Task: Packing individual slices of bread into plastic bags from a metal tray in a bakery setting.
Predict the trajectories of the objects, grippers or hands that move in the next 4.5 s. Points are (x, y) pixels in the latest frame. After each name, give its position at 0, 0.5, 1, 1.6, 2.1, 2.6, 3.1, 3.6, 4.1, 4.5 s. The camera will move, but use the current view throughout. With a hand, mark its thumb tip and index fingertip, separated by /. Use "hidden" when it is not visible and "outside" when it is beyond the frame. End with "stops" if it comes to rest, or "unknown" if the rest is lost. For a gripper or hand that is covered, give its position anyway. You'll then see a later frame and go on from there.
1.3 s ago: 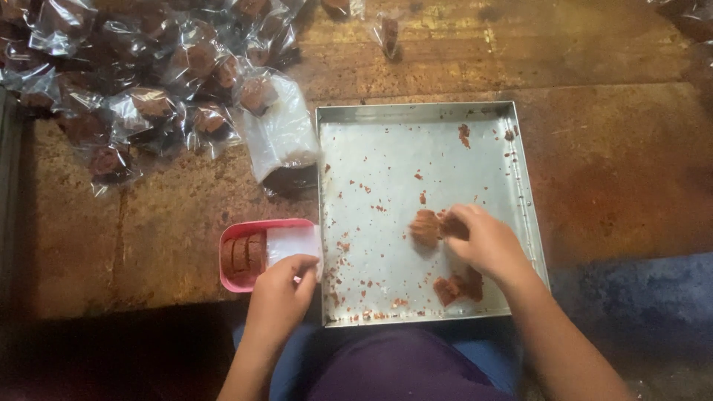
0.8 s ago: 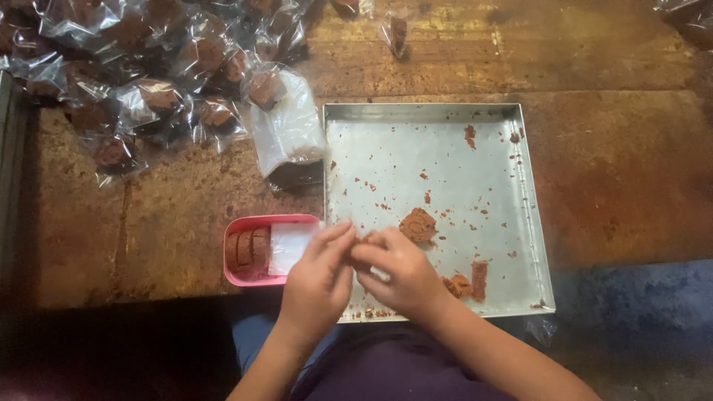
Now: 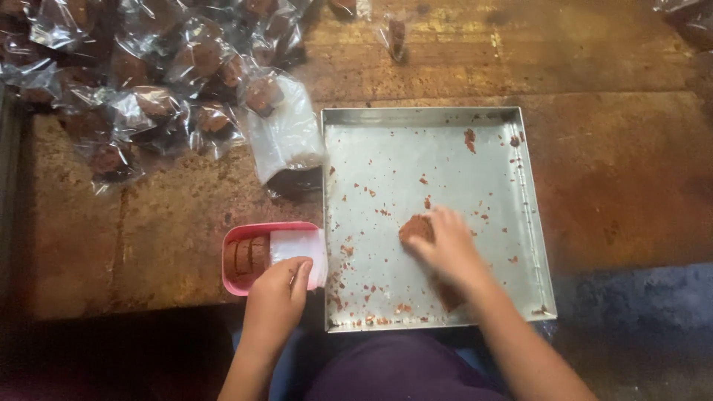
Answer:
square metal tray: (432, 217) (432, 217) (432, 217) (432, 217) (457, 199) outside (239, 138) (220, 125) (207, 79) outside
brown bread slice: (417, 232) (352, 256) (372, 276) hidden hidden hidden hidden hidden hidden hidden
small clear plastic bag: (299, 253) (346, 259) (376, 270) hidden hidden hidden hidden hidden hidden hidden
bagged brown bread slice: (262, 95) (262, 95) (262, 95) (276, 109) hidden hidden hidden hidden hidden hidden
pile of bagged bread slices: (150, 67) (150, 67) (150, 67) (150, 67) (150, 67) (150, 67) (150, 67) outside outside outside
left hand: (306, 267)/(310, 268) (341, 269)/(343, 232) (351, 286)/(387, 260) (293, 120)/(296, 115) (210, 136)/(107, 39) (168, 202)/outside (124, 251)/(69, 191) (132, 258)/(120, 225) (135, 188)/(107, 168) (82, 124)/(1, 49)
right hand: (407, 241)/(419, 216) (354, 277)/(352, 263) (384, 273)/(371, 255) (533, 262)/(545, 251) (565, 238)/(560, 239) (614, 81)/(643, 43) (389, 15)/(380, 49) (282, 123)/(277, 146) (254, 110)/(259, 104) outside

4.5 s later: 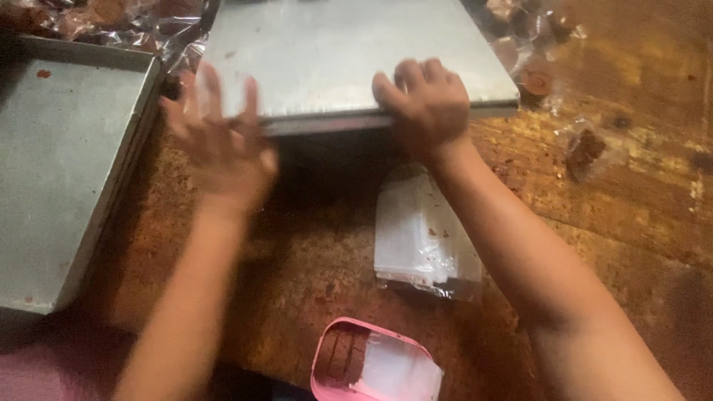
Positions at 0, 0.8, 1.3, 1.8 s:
square metal tray: (356, 50) (371, 10) (353, 101) (225, 179)
pile of bagged bread slices: (167, 22) (56, 41) stops
left hand: (260, 140)/(249, 83) (316, 189)/(296, 155) (310, 235)/(296, 226) (215, 305)/(211, 290)
right hand: (380, 71)/(386, 78) (422, 16)/(434, 15) (428, 133)/(429, 114) (406, 237)/(384, 231)

